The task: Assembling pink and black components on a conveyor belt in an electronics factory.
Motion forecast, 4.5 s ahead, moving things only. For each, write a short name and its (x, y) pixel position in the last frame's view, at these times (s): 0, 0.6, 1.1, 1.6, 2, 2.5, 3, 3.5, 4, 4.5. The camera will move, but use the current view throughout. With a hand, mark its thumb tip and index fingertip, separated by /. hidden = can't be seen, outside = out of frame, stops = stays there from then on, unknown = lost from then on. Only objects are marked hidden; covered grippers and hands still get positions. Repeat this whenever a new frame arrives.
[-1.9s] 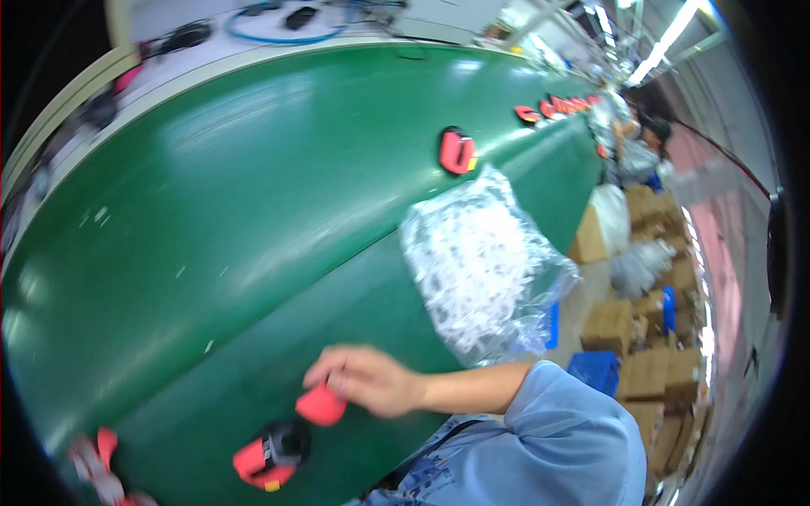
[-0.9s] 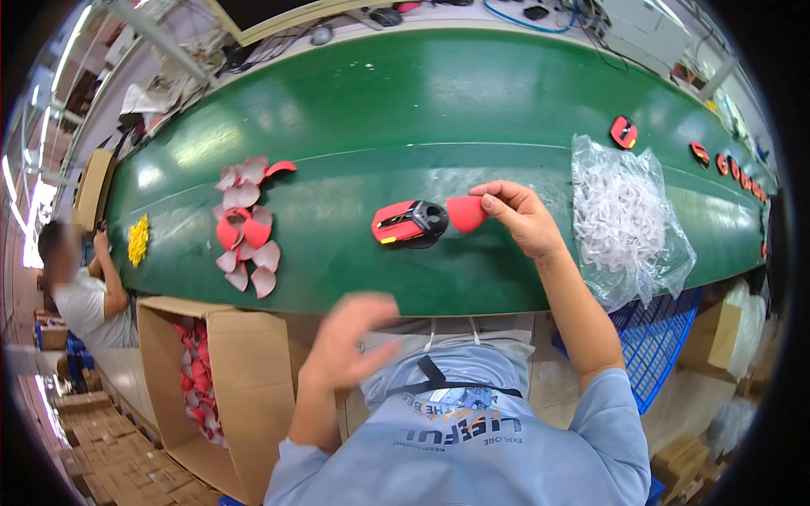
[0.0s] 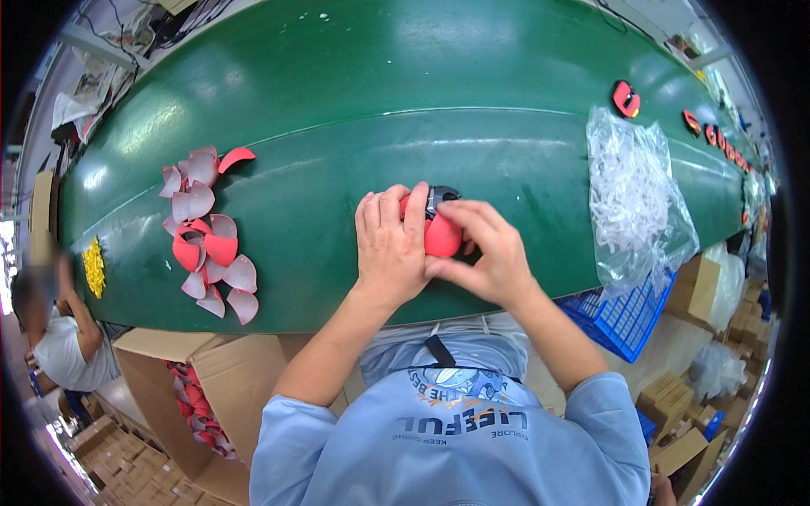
pink and black mouse body: (424, 213) (425, 234) (415, 238) (417, 240) (418, 239) (422, 237) (390, 196) (358, 156) (327, 46) (327, 46)
curved pink mouse cover: (442, 237) (499, 243) (480, 225) (443, 239) (449, 238) (448, 235) (411, 187) (374, 142) (331, 27) (331, 27)
pink and black mouse body: (625, 99) (625, 99) (625, 99) (625, 99) (625, 99) (625, 99) (625, 99) (625, 99) (591, 85) (514, 164)
left hand: (433, 235)/(420, 185) (429, 260)/(426, 205) (425, 261)/(414, 209) (433, 260)/(422, 203) (427, 261)/(423, 204) (427, 259)/(430, 207) (408, 265)/(429, 229) (386, 168)/(397, 128) (595, 102)/(561, 65) (485, 185)/(487, 119)
right hand: (437, 244)/(445, 211) (496, 230)/(486, 220) (486, 246)/(479, 200) (448, 259)/(437, 213) (451, 257)/(439, 217) (452, 259)/(441, 208) (378, 249)/(371, 198) (455, 296)/(458, 268) (615, 199)/(620, 193) (646, 226)/(649, 208)

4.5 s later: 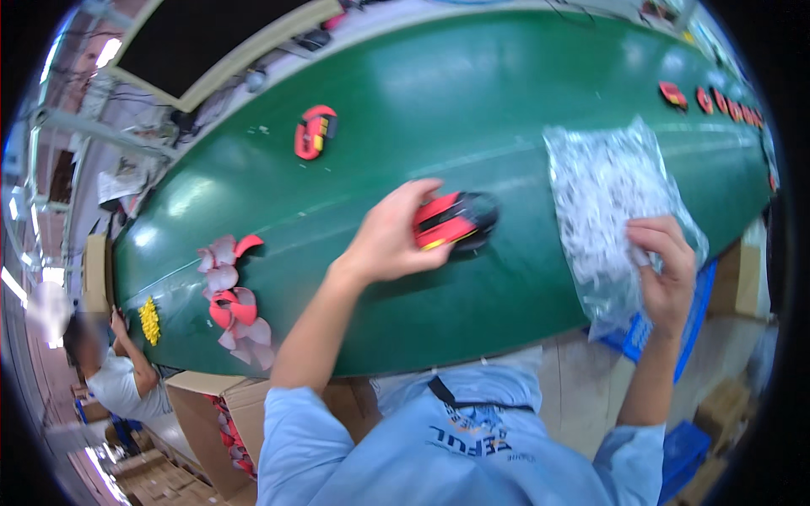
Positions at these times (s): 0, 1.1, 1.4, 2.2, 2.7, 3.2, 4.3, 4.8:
pink and black mouse body: (453, 221) (420, 296) (420, 299) (431, 293) (432, 296) (420, 297) (414, 300) (410, 301)
curved translucent white strip: hidden (456, 290) (441, 279) (445, 291) hidden hidden hidden hidden
curved pink mouse cover: (248, 243) (248, 243) (248, 243) (248, 243) (248, 243) (243, 245) (437, 290) (438, 295)
left hand: (446, 242)/(438, 179) (429, 311)/(416, 273) (444, 304)/(439, 304) (444, 309)/(438, 267) (444, 307)/(438, 269) (246, 244)/(240, 233) (423, 320)/(410, 269) (424, 319)/(410, 269)
right hand: (629, 245)/(624, 225) (465, 284)/(446, 265) (455, 288)/(438, 266) (453, 294)/(453, 285) (464, 328)/(447, 299) (491, 304)/(478, 269) (447, 315)/(431, 266) (450, 321)/(434, 271)

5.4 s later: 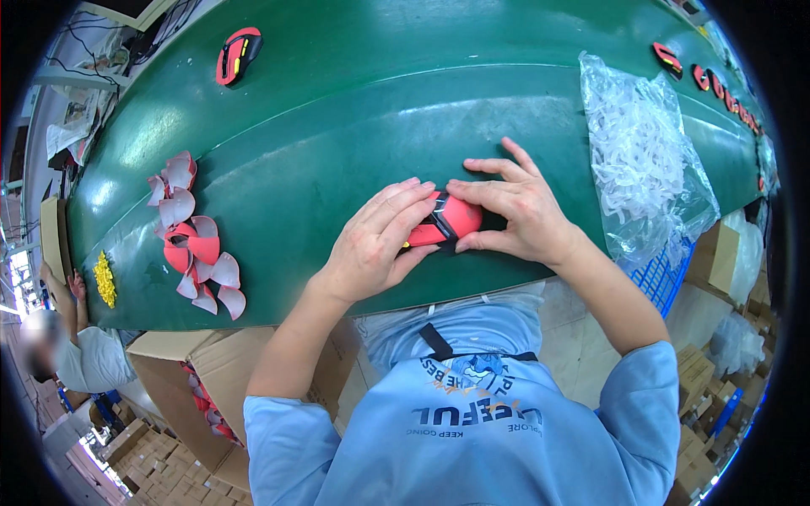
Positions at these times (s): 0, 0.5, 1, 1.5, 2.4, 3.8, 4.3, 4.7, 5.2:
pink and black mouse body: (430, 221) (434, 219) (425, 215) (418, 210) (402, 218) (288, 47) stops
curved pink mouse cover: (462, 214) (464, 213) (455, 205) (448, 198) (425, 188) (306, 26) stops
pink and black mouse body: (667, 59) (667, 59) (667, 59) (667, 59) (667, 59) (538, 85) (447, 194) (463, 190) (465, 200)
curved translucent white strip: hidden hidden hidden hidden hidden hidden hidden (642, 147) (480, 197)
left hand: (429, 244)/(435, 200) (442, 244)/(461, 217) (416, 248)/(430, 208) (441, 229)/(428, 171) (425, 231)/(411, 166) (482, 191)/(460, 96) (441, 222)/(435, 157) (463, 213)/(455, 153) (469, 223)/(469, 177)
right hand: (463, 249)/(451, 187) (474, 211)/(462, 165) (357, 221)/(361, 199) (474, 58)/(427, 18) (439, 220)/(432, 157) (562, 120)/(574, 69) (630, 139)/(630, 133) (636, 152)/(634, 140) (494, 215)/(492, 198)

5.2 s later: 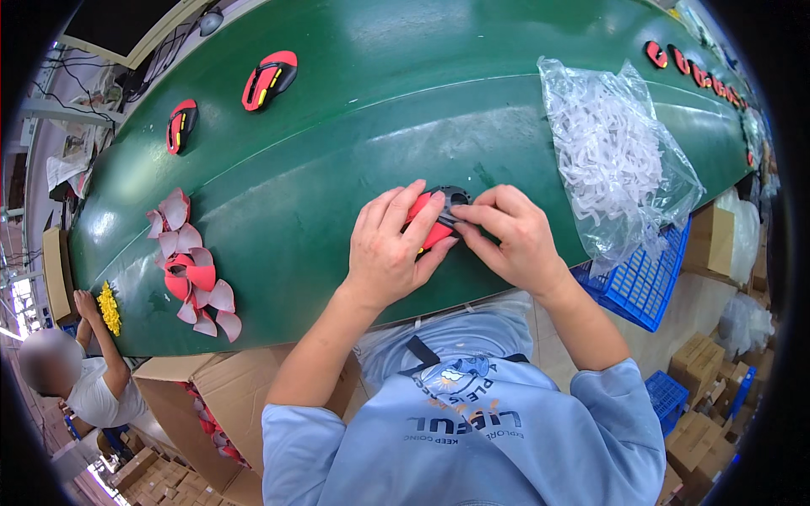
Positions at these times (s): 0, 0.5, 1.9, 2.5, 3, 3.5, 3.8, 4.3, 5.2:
pink and black mouse body: (437, 216) (444, 213) (398, 239) (397, 239) (399, 241) (394, 238) (405, 235) (395, 227) (377, 214)
curved pink mouse cover: hidden hidden (424, 221) (426, 228) (428, 231) (424, 227) (431, 235) (420, 218) (402, 190)
left hand: (444, 238)/(438, 194) (451, 238)/(443, 189) (407, 262)/(399, 205) (408, 261)/(393, 199) (408, 264)/(398, 203) (408, 262)/(401, 203) (415, 261)/(430, 228) (397, 271)/(405, 235) (373, 223)/(361, 161)
right hand: (465, 228)/(461, 213) (485, 246)/(467, 202) (439, 203)/(421, 185) (444, 246)/(420, 200) (440, 255)/(421, 209) (438, 258)/(422, 206) (446, 237)/(437, 195) (308, 257)/(322, 223) (427, 227)/(412, 185)

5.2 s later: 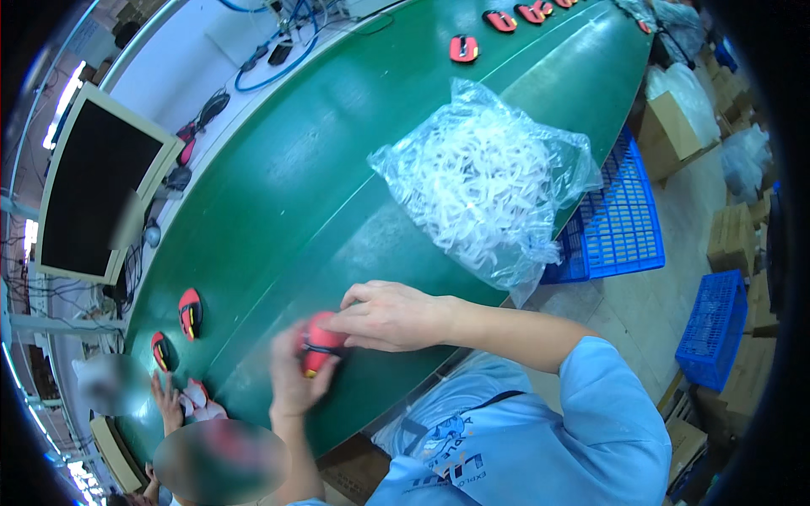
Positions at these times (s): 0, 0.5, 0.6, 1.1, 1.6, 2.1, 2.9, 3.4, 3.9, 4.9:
pink and black mouse body: (318, 352) (213, 271) stops
curved pink mouse cover: (325, 328) (212, 249) stops
pink and black mouse body: (463, 49) (470, 44) (475, 40) (383, 94) (359, 337) (365, 326) (312, 335) (346, 347) (339, 351) (327, 352)
curved translucent white strip: hidden hidden hidden hidden hidden (475, 190) (391, 294) (346, 346) (350, 356) hidden
left hand: (330, 352)/(292, 318) (366, 304)/(325, 276) (371, 303)/(331, 278) (355, 322)/(309, 292) (378, 350)/(344, 314) (391, 336)/(339, 307) (346, 343)/(312, 309) (365, 358)/(318, 334) (360, 360)/(336, 342) (310, 389)/(272, 381)
right hand: (355, 345)/(325, 323) (449, 46)/(451, 28) (458, 41)/(462, 23) (419, 116)/(390, 83) (493, 191)/(483, 181) (477, 185)/(470, 176) (506, 138)/(509, 134) (355, 328)/(340, 328) (358, 349)/(336, 338) (364, 333)/(337, 297)

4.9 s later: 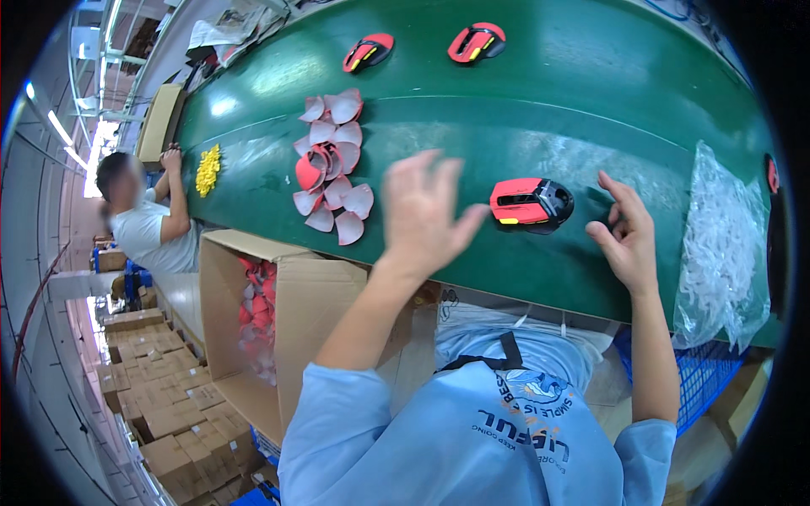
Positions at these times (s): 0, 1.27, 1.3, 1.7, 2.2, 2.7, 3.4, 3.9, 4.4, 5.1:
pink and black mouse body: (530, 204) (529, 220) (529, 220) (531, 222) (534, 224) (537, 226) hidden hidden (539, 219) (505, 51)
curved pink mouse cover: hidden (559, 211) (558, 209) (560, 222) (566, 225) (561, 228) hidden hidden (564, 215) (514, 39)
left hand: (477, 214)/(459, 170) (534, 246)/(536, 180) (534, 247)/(536, 180) (534, 247)/(535, 183) (531, 247)/(537, 187) (536, 248)/(550, 203) (527, 251)/(549, 232) (529, 250)/(550, 221) (530, 240)/(547, 208) (548, 205)/(549, 152)
right hand: (582, 228)/(594, 180) (555, 231)/(548, 193) (555, 230)/(549, 190) (553, 246)/(550, 202) (560, 249)/(560, 201) (557, 255)/(559, 205) (519, 206)/(519, 160) (488, 217)/(497, 193) (628, 221)/(617, 201) unknown

